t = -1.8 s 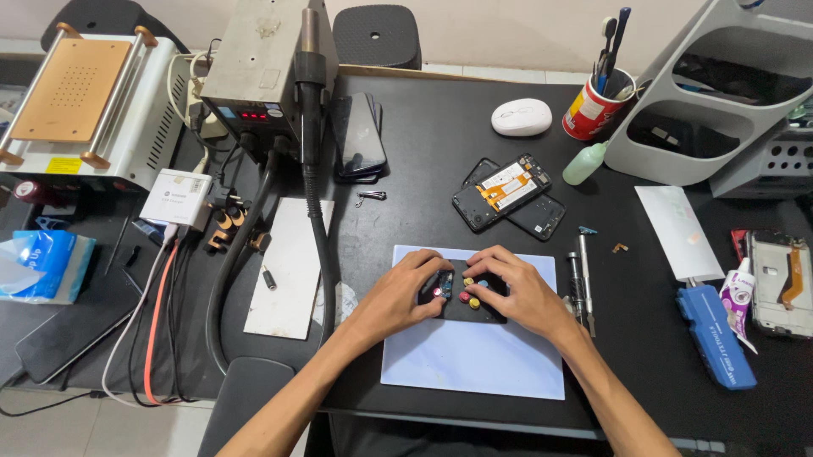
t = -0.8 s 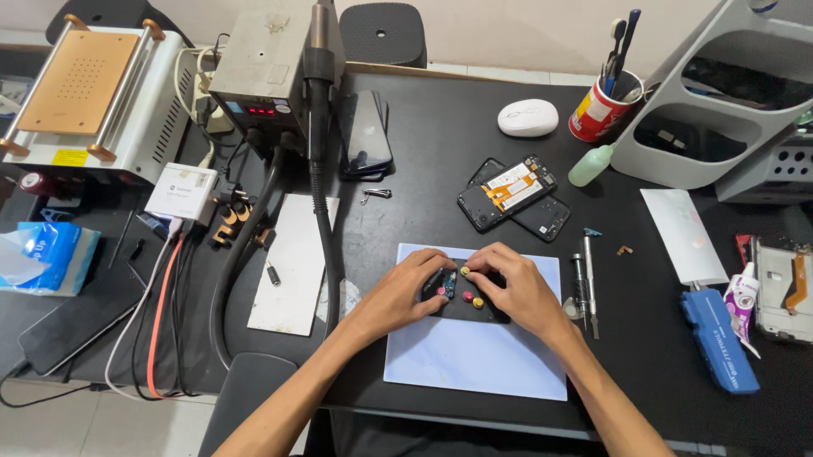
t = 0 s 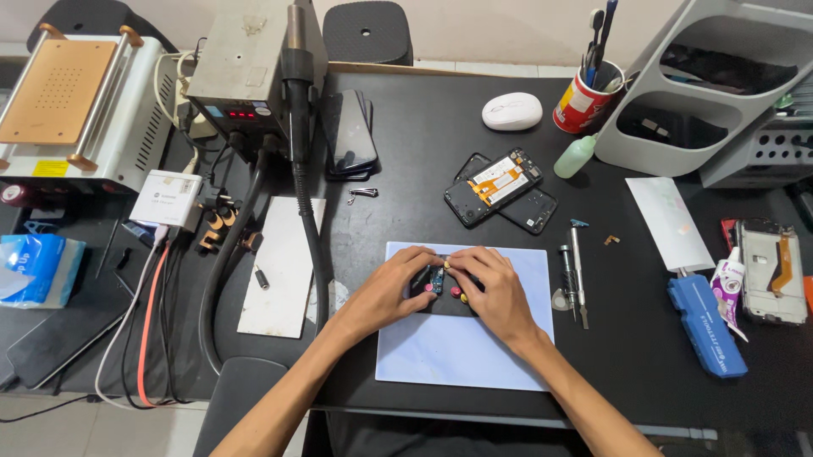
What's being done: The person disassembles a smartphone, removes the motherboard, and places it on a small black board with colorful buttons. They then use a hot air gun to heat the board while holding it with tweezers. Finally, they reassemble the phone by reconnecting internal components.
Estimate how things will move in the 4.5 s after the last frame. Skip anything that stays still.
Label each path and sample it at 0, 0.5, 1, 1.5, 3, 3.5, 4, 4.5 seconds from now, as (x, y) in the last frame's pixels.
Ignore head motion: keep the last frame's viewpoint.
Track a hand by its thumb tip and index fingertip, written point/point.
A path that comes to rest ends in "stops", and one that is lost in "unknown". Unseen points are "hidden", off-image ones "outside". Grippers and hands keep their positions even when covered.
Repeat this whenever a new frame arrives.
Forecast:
right hand: (452, 274)/(452, 263) (450, 273)/(452, 267) (459, 303)/(461, 286) (454, 300)/(460, 289) (447, 289)/(452, 279) (450, 299)/(449, 281) (455, 316)/(455, 280) (459, 308)/(465, 298)

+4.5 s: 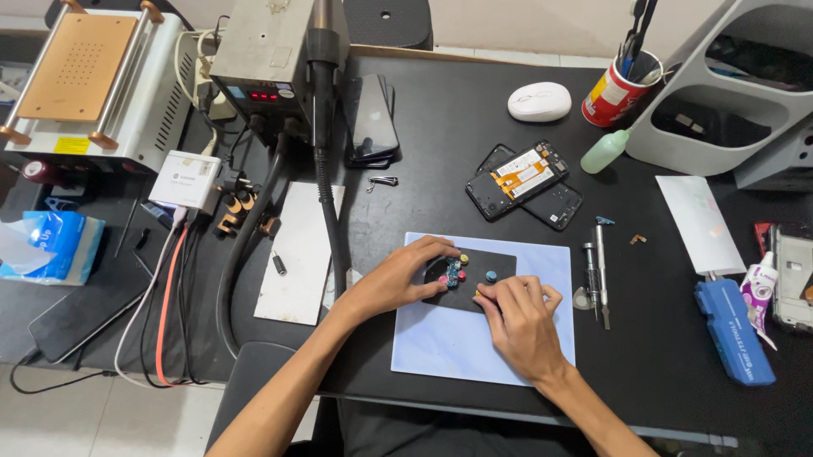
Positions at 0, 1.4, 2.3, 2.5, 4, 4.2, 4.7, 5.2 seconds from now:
yellow round magnet: (478, 296) hidden (453, 290) stops
left hand: (446, 290)/(460, 254) (446, 288)/(459, 255) (444, 289)/(457, 253) (443, 289)/(458, 255) (446, 290)/(458, 255) (447, 290)/(457, 255) (445, 290)/(457, 256) (449, 262)/(457, 244)
right hand: (476, 303)/(483, 293) (476, 305)/(484, 298) (456, 299)/(466, 293) (455, 301)/(467, 294) (470, 267)/(467, 254) (469, 268)/(467, 255) (471, 268)/(467, 255) (483, 260)/(479, 248)

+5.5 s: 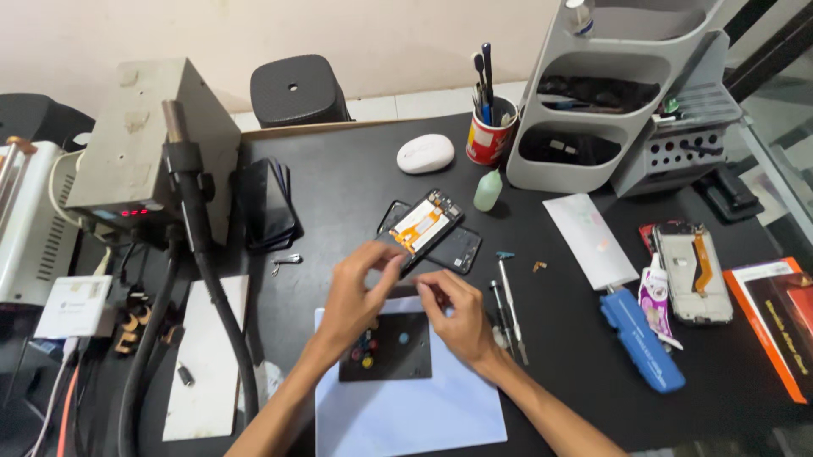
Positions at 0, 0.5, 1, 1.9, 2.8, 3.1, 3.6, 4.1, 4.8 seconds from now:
hot air gun with black hose: (192, 197) (192, 197) (192, 197) (192, 197) (192, 197) (192, 197) (192, 197) (192, 197) (175, 182)
metal tweezers: hidden hidden hidden hidden (508, 92) (476, 144) (455, 302) (429, 339) (419, 321)
left hand: (399, 260)/(399, 254) (481, 107)/(475, 98) (500, 138)/(489, 92) (527, 119)/(521, 113) (493, 83)/(491, 83) (448, 130)/(447, 131) (398, 277)/(400, 281) (195, 237)/(231, 223) (172, 232)/(191, 209)
right hand: (421, 286)/(419, 282) (427, 286)/(422, 281) (427, 288)/(422, 282) (424, 287)/(424, 279) (426, 284)/(421, 279) (425, 281)/(417, 278) (446, 307)/(445, 273) (420, 346)/(417, 321) (415, 350)/(410, 312)

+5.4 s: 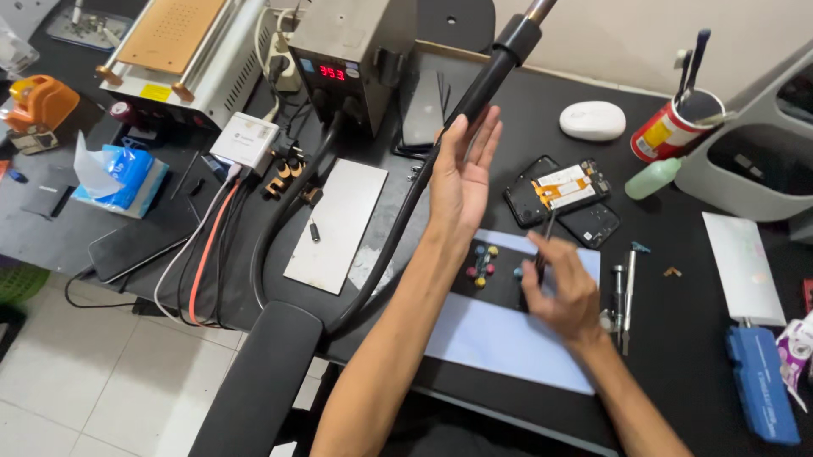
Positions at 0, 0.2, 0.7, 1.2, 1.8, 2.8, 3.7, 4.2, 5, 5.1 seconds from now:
hot air gun with black hose: (483, 89) (522, 91) (657, 49) (516, 122) (450, 177) (498, 206) (502, 215) (505, 217) stops
metal tweezers: (544, 248) (546, 244) (550, 244) (568, 236) (568, 240) (564, 237) (557, 234) (560, 237) stops
left hand: (460, 129)/(468, 122) (493, 124)/(494, 121) (637, 64)/(614, 83) (500, 120)/(479, 120) (421, 175)/(422, 155) (522, 205)/(520, 191) (533, 224)/(525, 208) (534, 228)/(525, 213) (533, 234)/(525, 222) (537, 234)/(528, 226)
right hand: (529, 262)/(537, 236) (528, 262)/(536, 232) (535, 262)/(542, 238) (557, 246)/(557, 238) (561, 254)/(555, 242) (566, 250)/(563, 237) (561, 252)/(560, 237) stops

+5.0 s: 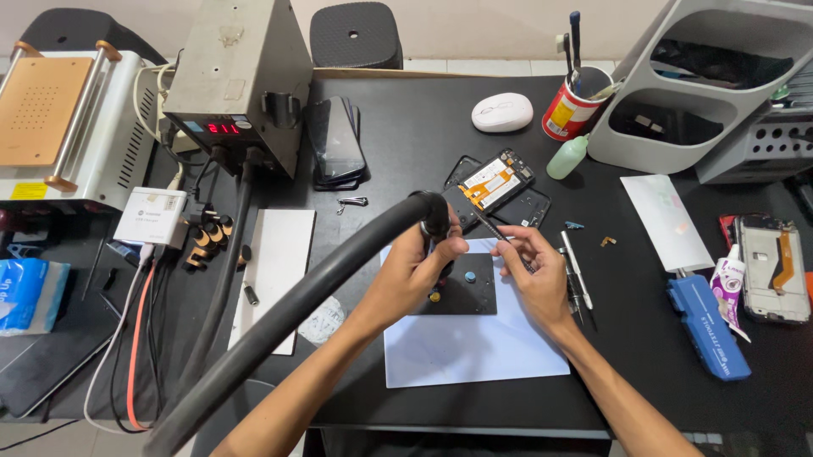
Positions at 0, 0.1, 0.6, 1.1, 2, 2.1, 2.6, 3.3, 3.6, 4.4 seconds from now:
hot air gun with black hose: (437, 234) (438, 234) (438, 233) (433, 228) (429, 224) (427, 220) (435, 223) (426, 217) stops
metal tweezers: (498, 235) (498, 234) (498, 234) (500, 233) (495, 251) (496, 253) (507, 243) stops
left hand: (464, 244)/(455, 232) (468, 244)/(458, 235) (467, 242)/(455, 235) (462, 238)/(453, 232) (453, 229)/(448, 223) (455, 224)/(448, 213) (459, 233)/(454, 217) (452, 222)/(444, 217) (448, 222)/(446, 210) (447, 221)/(443, 209)
right hand: (499, 248)/(497, 232) (499, 247)/(497, 232) (500, 247)/(499, 232) (502, 246)/(501, 231) (514, 252)/(499, 263) (514, 255)/(500, 264) (521, 245)/(512, 244) (518, 247)/(510, 244) stops

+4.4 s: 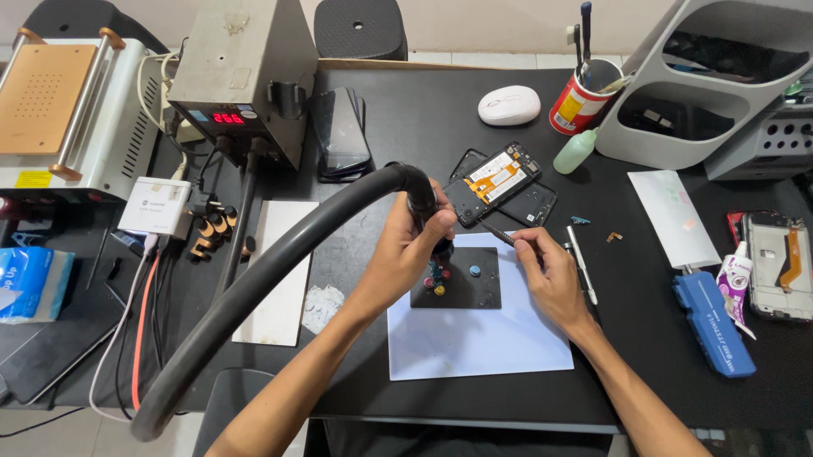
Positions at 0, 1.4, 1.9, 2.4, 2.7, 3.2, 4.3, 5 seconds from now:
metal tweezers: (506, 239) (480, 262) stops
right hand: (518, 245)/(511, 240) (485, 260)/(492, 259) stops

